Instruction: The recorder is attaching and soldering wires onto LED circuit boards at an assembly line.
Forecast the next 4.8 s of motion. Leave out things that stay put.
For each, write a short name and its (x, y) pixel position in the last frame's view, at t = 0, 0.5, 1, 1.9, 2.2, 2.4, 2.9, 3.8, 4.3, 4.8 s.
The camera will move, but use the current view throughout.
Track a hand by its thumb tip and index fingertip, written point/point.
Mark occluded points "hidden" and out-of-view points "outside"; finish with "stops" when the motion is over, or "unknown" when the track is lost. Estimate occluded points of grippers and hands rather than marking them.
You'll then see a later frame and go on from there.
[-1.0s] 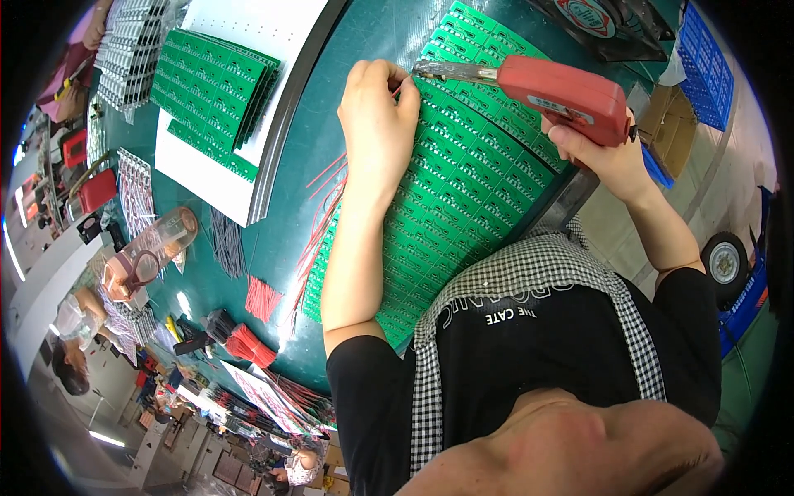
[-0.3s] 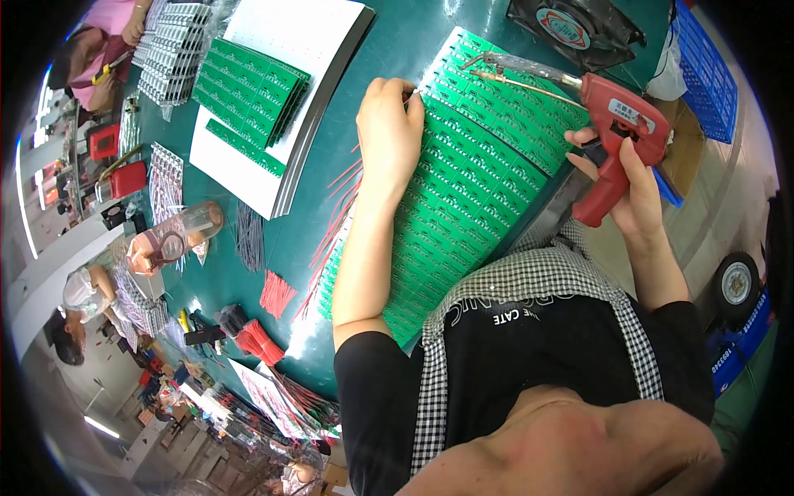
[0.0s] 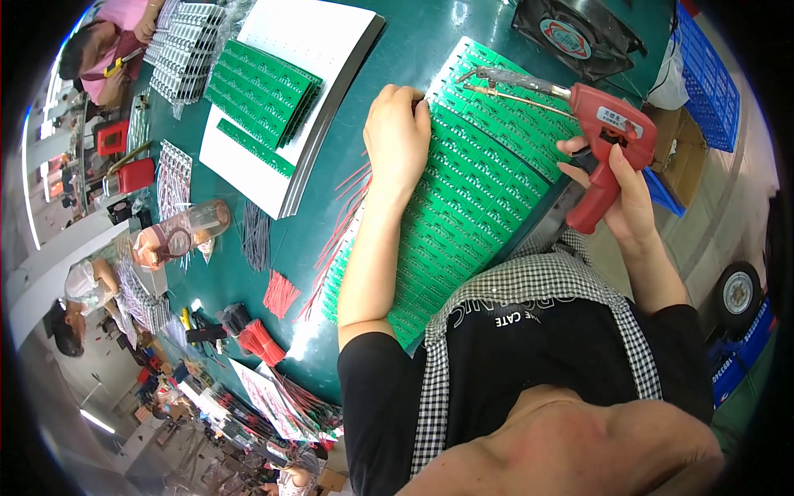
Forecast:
red soldering gun: (610, 122) (619, 124) (634, 137) (632, 126) (627, 128) (631, 130) (631, 134) (628, 182) (590, 95) (571, 97)
small bunch of short red wires: hidden hidden hidden hidden hidden (284, 278) (264, 282) (471, 200) (384, 117) hidden
left hand: (421, 102)/(416, 97) (424, 101)/(417, 98) (303, 267)/(291, 256) (297, 270)/(293, 262) (283, 292)/(268, 276) (279, 290)/(274, 281) (263, 292)/(262, 284) (465, 205)/(469, 207) (390, 122)/(393, 116) (434, 112)/(439, 95)
right hand: (616, 144)/(587, 117) (629, 144)/(598, 119) (652, 156)/(614, 136) (648, 149)/(615, 117) (643, 147)/(608, 119) (642, 151)/(609, 126) (644, 152)/(610, 127) (605, 203)/(609, 163) (578, 136)/(566, 106) (561, 123)/(557, 113)

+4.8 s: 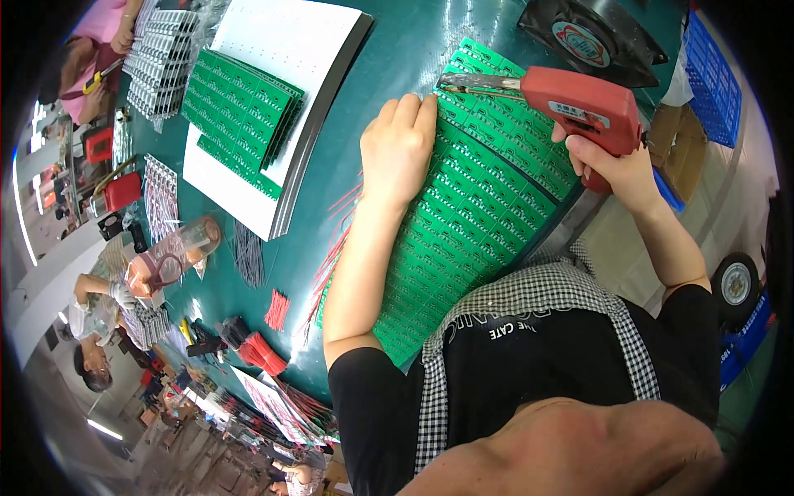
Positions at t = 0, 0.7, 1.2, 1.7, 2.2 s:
red soldering gun: (581, 107) (574, 127) (595, 108) (590, 109) (588, 111)
left hand: (427, 121)/(433, 101) (434, 125)/(434, 107) (435, 115)/(436, 100) (441, 104)/(448, 88) (443, 110)/(447, 89)
right hand: (569, 138)/(563, 123) (563, 162)/(564, 131) (579, 144)/(574, 124) stops

